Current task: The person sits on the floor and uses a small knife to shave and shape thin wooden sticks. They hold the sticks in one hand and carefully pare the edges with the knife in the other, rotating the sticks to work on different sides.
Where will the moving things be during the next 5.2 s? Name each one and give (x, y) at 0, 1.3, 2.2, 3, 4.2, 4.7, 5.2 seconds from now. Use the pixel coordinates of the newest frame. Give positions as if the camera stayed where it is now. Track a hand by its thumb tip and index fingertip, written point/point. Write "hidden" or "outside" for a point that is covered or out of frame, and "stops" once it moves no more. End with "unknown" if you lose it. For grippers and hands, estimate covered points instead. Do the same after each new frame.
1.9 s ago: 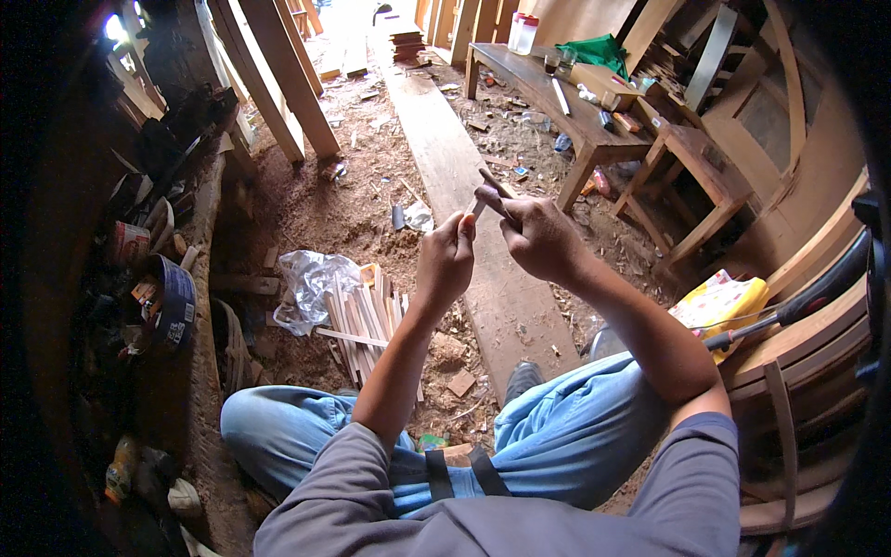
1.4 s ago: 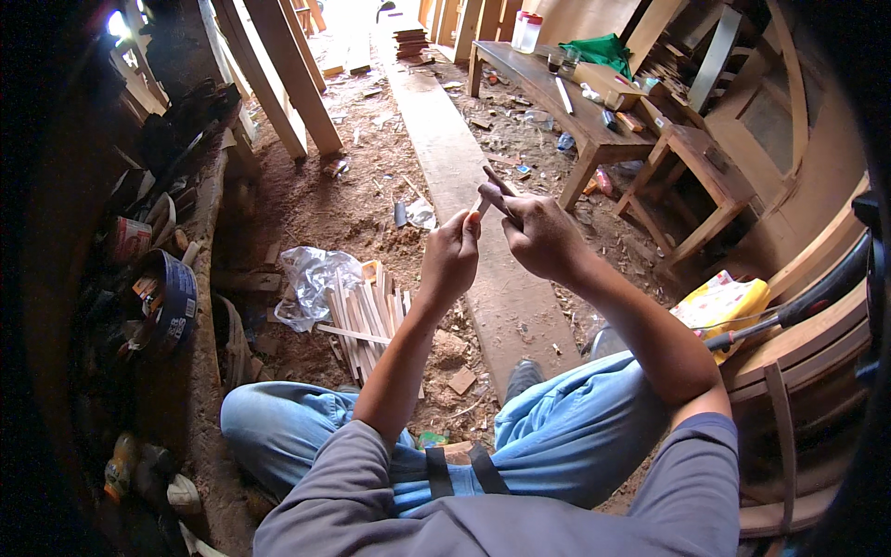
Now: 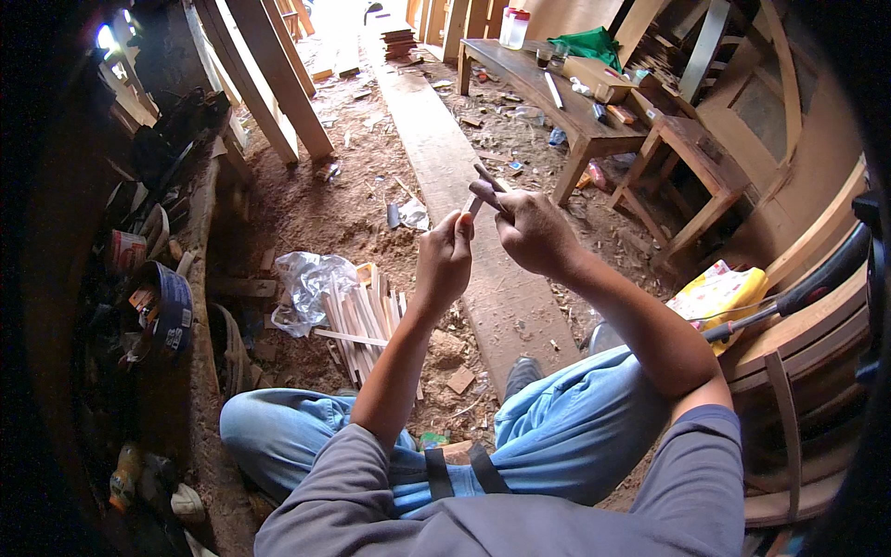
small dark knife: (493, 196) (500, 194) (523, 196) (518, 203) stops
thin wooden stick: (471, 207) (440, 206) (333, 300) stops
thin wooden stick: (349, 337) (349, 337) (349, 337) (389, 306) (469, 279) (459, 294) (458, 317)
left hand: (468, 211)/(466, 239) (435, 209)/(437, 221) (399, 332)/(378, 337) (395, 304)/(376, 307) (446, 326)/(440, 323) (439, 331)/(432, 325) (435, 348)/(427, 349)
right hand: (506, 218)/(482, 194) (518, 216)/(502, 206) (535, 212)/(530, 205) (530, 217)/(528, 211) (531, 226)/(516, 213) (529, 226)/(521, 214) (531, 226)/(523, 217)

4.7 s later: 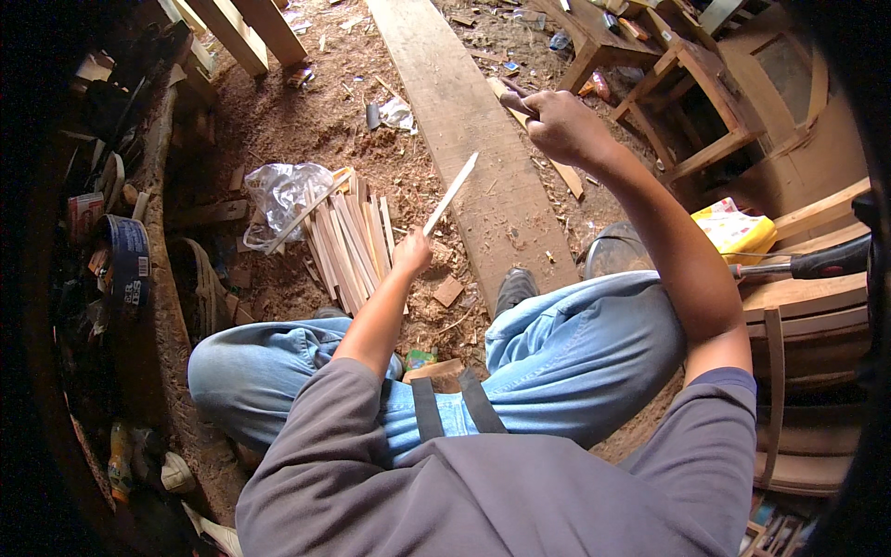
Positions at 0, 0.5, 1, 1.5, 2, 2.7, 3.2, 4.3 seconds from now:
small dark knife: (518, 103) (520, 104) (520, 102) (519, 102) (525, 97) (506, 89) (514, 75) (482, 85)
thin wooden stick: (448, 196) (447, 225) (436, 222) (445, 204) (434, 159) (511, 62) (507, 27) (552, 7)
left hand: (425, 238)/(417, 231) (420, 256)/(411, 258) (408, 264)/(400, 262) (411, 251)/(405, 249) (421, 203)/(420, 218) (462, 121)/(484, 134) (472, 115)/(496, 120) (484, 126)/(501, 114)
right hand: (534, 122)/(524, 109) (536, 122)/(526, 112) (536, 121)/(526, 109) (536, 122)/(526, 111) (542, 116)/(533, 107) (520, 104)/(491, 82) (532, 99)/(501, 69) (533, 98)/(498, 89)

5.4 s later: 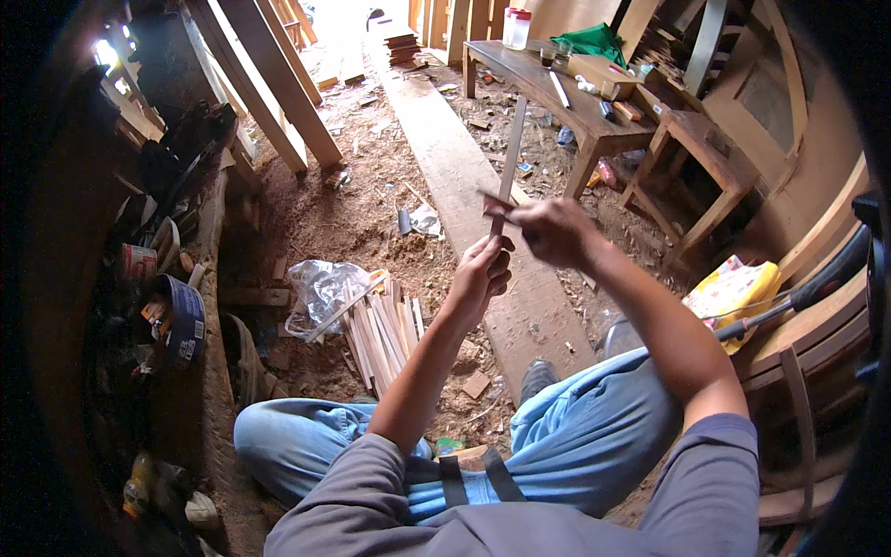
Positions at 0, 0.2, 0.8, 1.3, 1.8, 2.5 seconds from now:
small dark knife: (497, 207) (504, 201) (564, 165) (557, 182) (528, 198) (534, 190)
thin wooden stick: (508, 174) (518, 174) (545, 195) (550, 203) (526, 202) (530, 210)
left hand: (499, 238)/(513, 249) (506, 240)/(518, 253) (521, 249)/(528, 269) (525, 256)/(526, 273) (507, 250)/(508, 265) (509, 256)/(507, 270)
right hand: (534, 222)/(505, 208) (533, 223)/(501, 209) (576, 186)/(559, 173) (572, 202)/(549, 176) (550, 217)/(530, 206) (556, 210)/(524, 191)

